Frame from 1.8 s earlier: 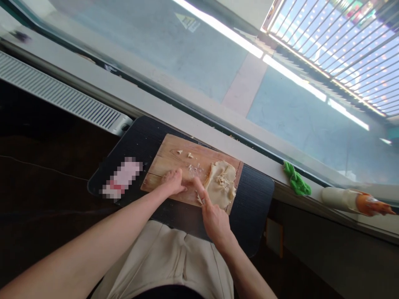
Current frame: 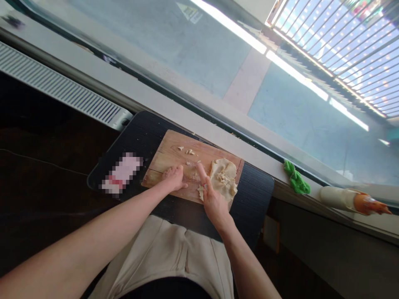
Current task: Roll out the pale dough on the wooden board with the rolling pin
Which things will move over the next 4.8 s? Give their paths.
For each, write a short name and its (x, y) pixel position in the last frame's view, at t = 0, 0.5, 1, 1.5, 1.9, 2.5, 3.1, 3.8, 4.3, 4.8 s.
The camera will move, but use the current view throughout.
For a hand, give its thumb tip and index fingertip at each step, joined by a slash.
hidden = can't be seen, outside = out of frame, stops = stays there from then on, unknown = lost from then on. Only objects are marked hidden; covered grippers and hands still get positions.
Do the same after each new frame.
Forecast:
wooden rolling pin with red label: (210, 191) (213, 192) (221, 198) (209, 190) (201, 188) (219, 195) (222, 193) (200, 174) (190, 173) (190, 173)
small dough scraps: (186, 150) (186, 150) (186, 150) (186, 150) (186, 150) (193, 156) hidden hidden hidden (177, 175)
left hand: (186, 187)/(180, 174) (185, 187)/(180, 175) (186, 187)/(180, 174) (186, 188)/(181, 174) (184, 187)/(180, 176) (195, 159)/(195, 159) (197, 170)/(197, 172) (183, 172)/(184, 175) (177, 179)/(185, 172) (175, 180)/(180, 176)
right hand: (205, 192)/(207, 179) (207, 189)/(210, 176) (214, 196)/(216, 182) (206, 194)/(209, 179) (197, 191)/(197, 175) (215, 185)/(216, 180) (219, 184)/(219, 180) (202, 161)/(206, 163) (193, 133)/(190, 133) (197, 135)/(194, 135)

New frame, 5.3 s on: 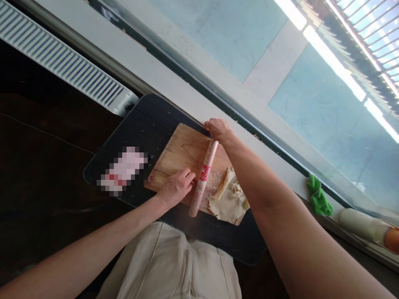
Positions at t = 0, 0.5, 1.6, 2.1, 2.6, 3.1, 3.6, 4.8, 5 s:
wooden rolling pin with red label: (203, 178) (203, 178) (203, 178) (203, 178) (203, 178) (203, 178) (206, 177) (194, 170) (194, 170)
pale dough sheet: (229, 198) (229, 198) (229, 198) (229, 198) (229, 198) (229, 198) (229, 198) (240, 194) (240, 194)
small dough scraps: (189, 181) (188, 181) hidden hidden (199, 196) (219, 199) (248, 204) hidden hidden
left hand: (190, 183)/(193, 181) (190, 183)/(189, 182) (194, 185)/(194, 181) (194, 187)/(194, 186) (199, 192)/(196, 189) (219, 196)/(217, 193) (210, 190)/(205, 172) (233, 191)/(228, 193) (239, 187)/(232, 192)
right hand: (212, 130)/(207, 131) (207, 174)/(202, 172) (222, 202)/(220, 198) (219, 193)/(215, 191) (213, 184)/(211, 182) (220, 202)/(218, 195) (247, 205)/(244, 200) (225, 205)/(222, 203) (244, 206)/(241, 204)

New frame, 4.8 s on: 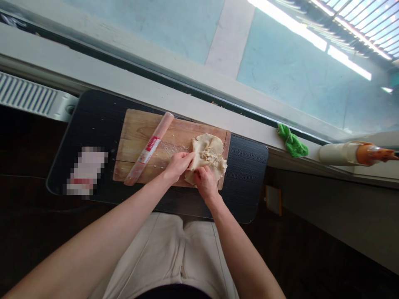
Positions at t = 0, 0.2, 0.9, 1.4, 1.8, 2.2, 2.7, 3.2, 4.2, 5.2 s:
pale dough sheet: (207, 159) (205, 159) (201, 165) (196, 164) (196, 164) (195, 162) stops
left hand: (196, 156)/(193, 161) (201, 151)/(197, 159) (196, 160)/(195, 157) (182, 164)/(181, 164) (187, 156)/(187, 158) (185, 154)/(184, 154) (186, 153)/(184, 153) unknown
right hand: (196, 174)/(194, 174) (212, 168)/(211, 168) (215, 155)/(217, 156) (210, 152)/(210, 153) (209, 150)/(210, 152) (209, 152)/(208, 154) (213, 149)/(212, 151) (208, 158)/(201, 153) (214, 149)/(212, 149) (216, 161)/(214, 161)

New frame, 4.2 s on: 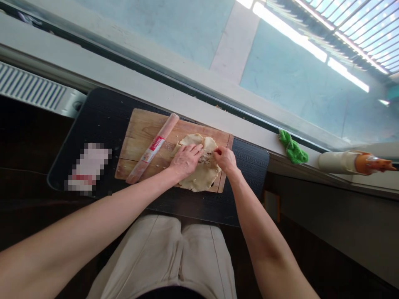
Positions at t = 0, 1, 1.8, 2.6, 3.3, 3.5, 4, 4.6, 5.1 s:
wooden rolling pin with red label: (153, 148) (153, 148) (153, 148) (164, 154) (193, 163) (194, 161) (193, 155) (197, 170) (196, 168)
left hand: (199, 160)/(206, 154) (206, 154)/(210, 146) (197, 164)/(201, 155) (162, 163)/(165, 152) (190, 162)/(191, 145) (191, 162)/(192, 146) (191, 156)/(192, 142) (198, 172)/(200, 157) (197, 169)/(198, 154)
right hand: (216, 153)/(215, 153) (218, 165)/(216, 165) (213, 148)/(215, 146) (210, 146)/(206, 145) (205, 145)/(207, 134) (204, 144)/(205, 134) (203, 138)/(205, 127) (210, 153)/(211, 142) (208, 151)/(209, 139)

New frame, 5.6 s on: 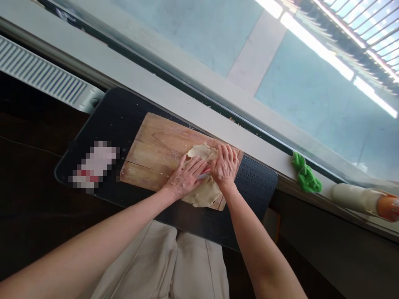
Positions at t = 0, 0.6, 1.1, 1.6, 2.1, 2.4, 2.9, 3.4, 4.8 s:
wooden rolling pin with red label: (202, 174) (199, 164) (201, 167) (205, 170) (206, 176) (207, 172) (207, 174) (210, 165) (212, 160)
left hand: (203, 178)/(207, 163) (202, 170)/(202, 154) (204, 172)/(205, 156) (208, 180)/(212, 163) (200, 176)/(208, 167) (210, 168)/(214, 154) (214, 165)/(219, 152) (218, 157)/(224, 144) (221, 147)/(223, 138)
right hand: (215, 157)/(218, 143) (209, 142)/(213, 129) (209, 140)/(211, 129) (219, 151)/(222, 141) (228, 169)/(226, 162) (227, 175)/(226, 169) (221, 173)/(228, 162) (225, 164)/(230, 153) (232, 154)/(232, 147)

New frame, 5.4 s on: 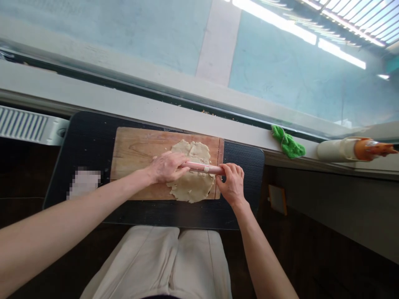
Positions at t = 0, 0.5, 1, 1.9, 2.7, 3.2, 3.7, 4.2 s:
wooden rolling pin with red label: (192, 166) (196, 175) (188, 180) (168, 179) (197, 156) (196, 163) (196, 160) (197, 156)
left hand: (189, 167)/(190, 163) (189, 185)/(194, 172) (185, 190)/(190, 179) (170, 183)/(173, 174) (194, 145)/(193, 135) (196, 154)/(197, 139) (197, 151)/(197, 137) (198, 147)/(200, 134)
right hand: (220, 174)/(220, 166) (205, 172)/(204, 176) (200, 178)/(199, 184) (212, 175)/(213, 174) (209, 153)/(213, 142) (208, 158)/(214, 146) (208, 155)/(212, 144) (208, 153)/(210, 141)

